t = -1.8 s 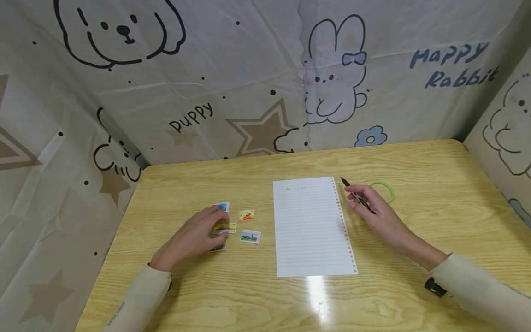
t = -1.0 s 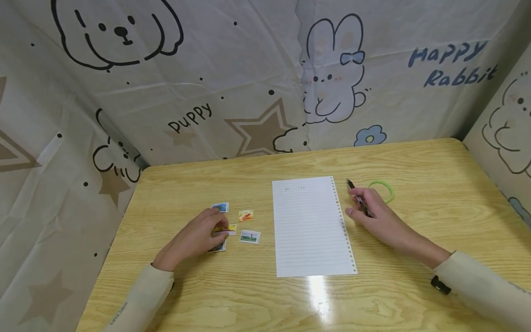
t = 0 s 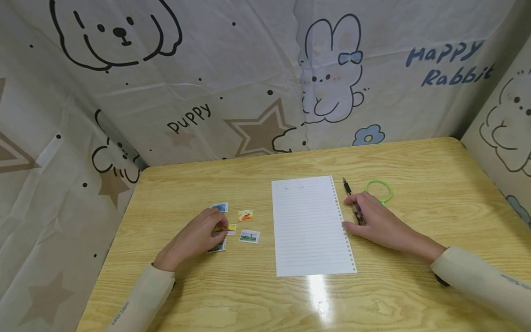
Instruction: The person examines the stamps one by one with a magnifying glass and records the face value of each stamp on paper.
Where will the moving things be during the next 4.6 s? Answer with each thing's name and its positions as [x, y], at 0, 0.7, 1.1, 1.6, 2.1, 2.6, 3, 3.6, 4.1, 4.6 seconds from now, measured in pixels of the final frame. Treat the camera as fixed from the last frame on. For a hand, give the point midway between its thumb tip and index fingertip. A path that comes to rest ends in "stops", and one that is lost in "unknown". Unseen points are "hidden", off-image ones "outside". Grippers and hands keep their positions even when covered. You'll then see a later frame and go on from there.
right hand: [341, 211] [342, 209] [341, 208] [344, 200] [358, 198] [370, 201] [375, 204] [381, 211] [383, 211] [379, 206]

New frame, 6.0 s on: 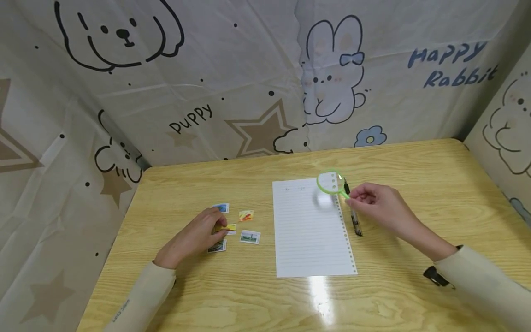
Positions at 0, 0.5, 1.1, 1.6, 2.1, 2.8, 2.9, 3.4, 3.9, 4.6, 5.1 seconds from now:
green magnifying glass: [331, 184] [315, 185] [282, 193] [263, 202] [247, 216] [233, 223] [232, 225] [230, 226] [229, 228] [231, 220] [241, 215]
right hand: [346, 200] [333, 202] [302, 209] [283, 217] [269, 226] [256, 234] [255, 235] [254, 237] [253, 237] [255, 232] [263, 227]

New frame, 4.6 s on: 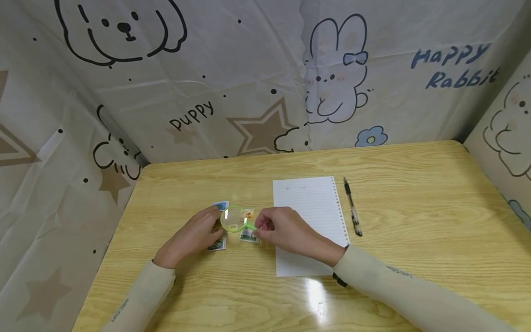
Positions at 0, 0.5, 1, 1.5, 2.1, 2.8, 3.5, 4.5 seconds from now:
green magnifying glass: [233, 219] [243, 214] [262, 205] [280, 197] [301, 191] [328, 184] [354, 182] [375, 189]
right hand: [256, 231] [264, 226] [279, 220] [293, 215] [313, 209] [337, 204] [359, 204] [378, 208]

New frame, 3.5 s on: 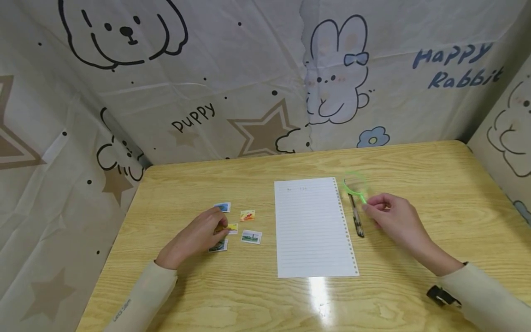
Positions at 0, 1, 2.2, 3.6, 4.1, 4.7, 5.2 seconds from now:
green magnifying glass: [356, 183] [377, 190] stops
left hand: [228, 228] [229, 229] [242, 221] [279, 225] [283, 226] [283, 228] unknown
right hand: [360, 204] [380, 209] [380, 213] [359, 200] [348, 205] stops

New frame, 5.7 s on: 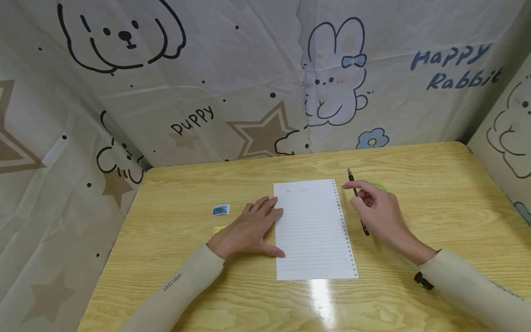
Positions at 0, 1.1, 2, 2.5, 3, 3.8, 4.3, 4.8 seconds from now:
black pen: [358, 202] [385, 184] [381, 185] [362, 179] [351, 176] [343, 177] stops
right hand: [346, 192] [360, 183] [346, 184] [333, 181] [326, 180] [321, 182] stops

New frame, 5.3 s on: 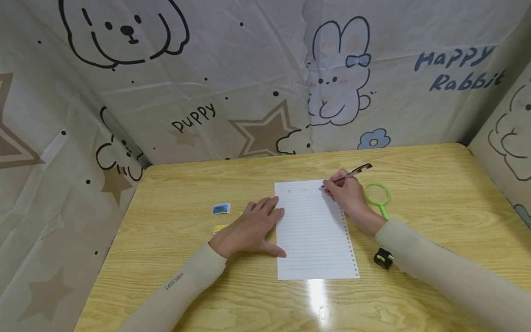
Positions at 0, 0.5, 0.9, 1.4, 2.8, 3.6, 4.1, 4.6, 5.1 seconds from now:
black pen: [347, 176] [344, 178] [349, 177] [347, 177] [355, 179] [362, 186] [360, 189] stops
right hand: [324, 182] [324, 183] [326, 182] [327, 182] [330, 178] [348, 179] [352, 179] [350, 184] [345, 190]

